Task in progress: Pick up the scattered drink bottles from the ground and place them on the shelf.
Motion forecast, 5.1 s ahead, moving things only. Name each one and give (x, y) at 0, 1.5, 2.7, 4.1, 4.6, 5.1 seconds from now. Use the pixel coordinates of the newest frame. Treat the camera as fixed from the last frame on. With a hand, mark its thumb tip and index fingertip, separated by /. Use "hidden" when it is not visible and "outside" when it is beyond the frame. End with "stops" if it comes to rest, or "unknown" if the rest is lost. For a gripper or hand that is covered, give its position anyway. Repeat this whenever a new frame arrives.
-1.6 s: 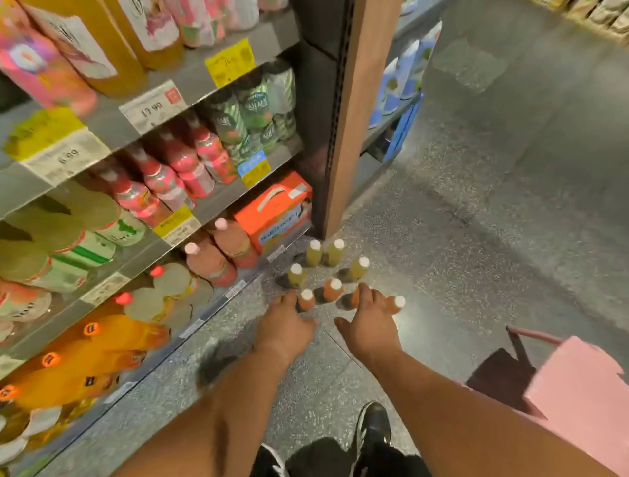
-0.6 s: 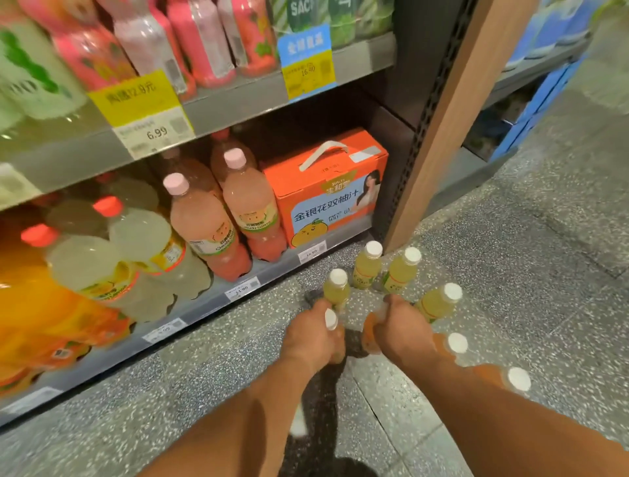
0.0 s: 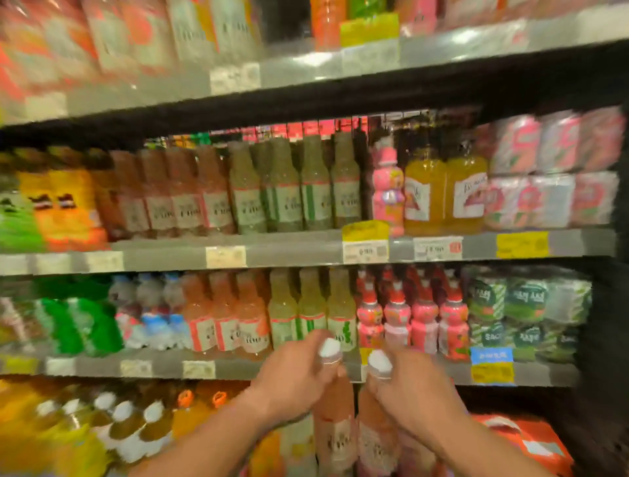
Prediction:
orange C100 drink bottle: (335, 415) (67, 185) (57, 201) hidden hidden hidden
orange C100 drink bottle: (377, 423) (102, 180) (88, 197) hidden hidden hidden
left hand: (343, 364)/(333, 335) (93, 140)/(83, 142) (78, 157)/(80, 158) (435, 384)/(449, 355) outside outside
right hand: (367, 367)/(372, 361) (116, 141)/(142, 131) (124, 162)/(132, 165) (530, 447)/(598, 468) outside outside

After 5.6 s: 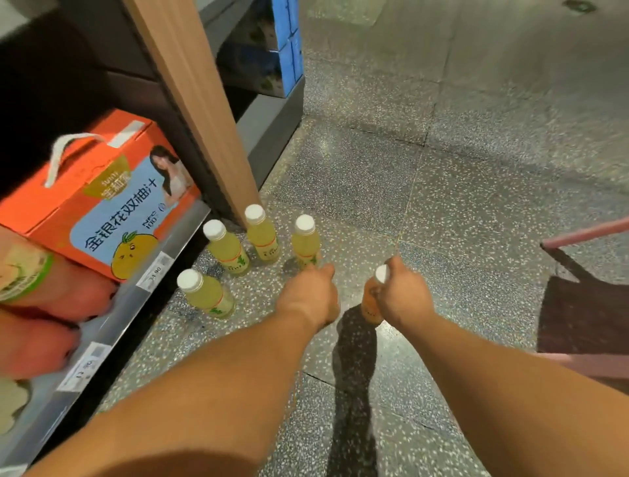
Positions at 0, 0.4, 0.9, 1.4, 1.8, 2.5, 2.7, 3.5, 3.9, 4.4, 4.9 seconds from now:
orange C100 drink bottle: (287, 283) (238, 284) outside hidden hidden hidden hidden hidden hidden hidden hidden
orange C100 drink bottle: (372, 298) (273, 265) hidden hidden hidden hidden hidden hidden hidden hidden hidden
left hand: (317, 290)/(328, 274) (230, 249)/(220, 225) unknown
right hand: (376, 279)/(388, 268) (256, 231)/(282, 214) unknown

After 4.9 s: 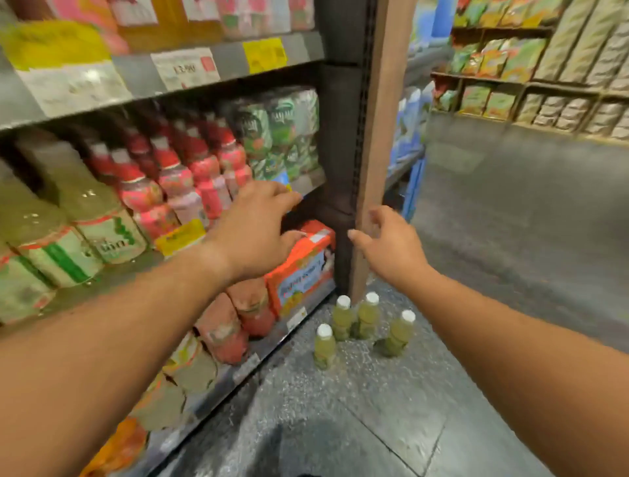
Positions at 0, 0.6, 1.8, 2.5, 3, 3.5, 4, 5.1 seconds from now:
green C100 drink bottle: (324, 347) (324, 347) (246, 279) outside outside outside outside outside
green C100 drink bottle: (342, 318) (342, 318) (283, 269) outside outside outside outside outside
left hand: (298, 235)/(297, 197) (334, 341)/(336, 320) (247, 242)/(238, 218) unknown
right hand: (348, 230)/(364, 215) (345, 317)/(343, 291) (279, 241)/(283, 218) outside unknown

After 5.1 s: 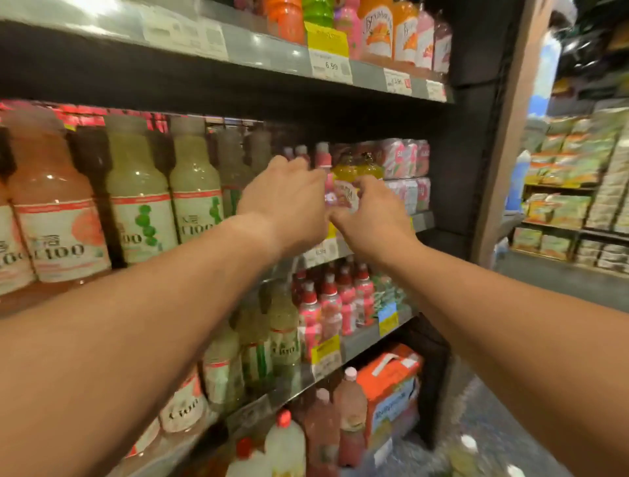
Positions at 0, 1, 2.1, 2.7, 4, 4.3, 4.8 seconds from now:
green C100 drink bottle: (463, 456) (463, 456) (445, 384) (414, 248) (287, 181) (271, 195) (269, 200)
green C100 drink bottle: (513, 472) (513, 472) (477, 387) (442, 254) (313, 178) (294, 193) (294, 193)
left hand: (332, 206)/(318, 186) (484, 449)/(474, 426) (445, 369)/(439, 354) (425, 215)/(410, 206) (287, 136)/(266, 121) (269, 142)/(249, 129) (255, 150)/(245, 140)
right hand: (329, 204)/(349, 186) (515, 463)/(533, 448) (473, 375)/(485, 366) (431, 220)/(438, 207) (301, 141)/(306, 112) (281, 147)/(288, 145) (278, 152)/(286, 152)

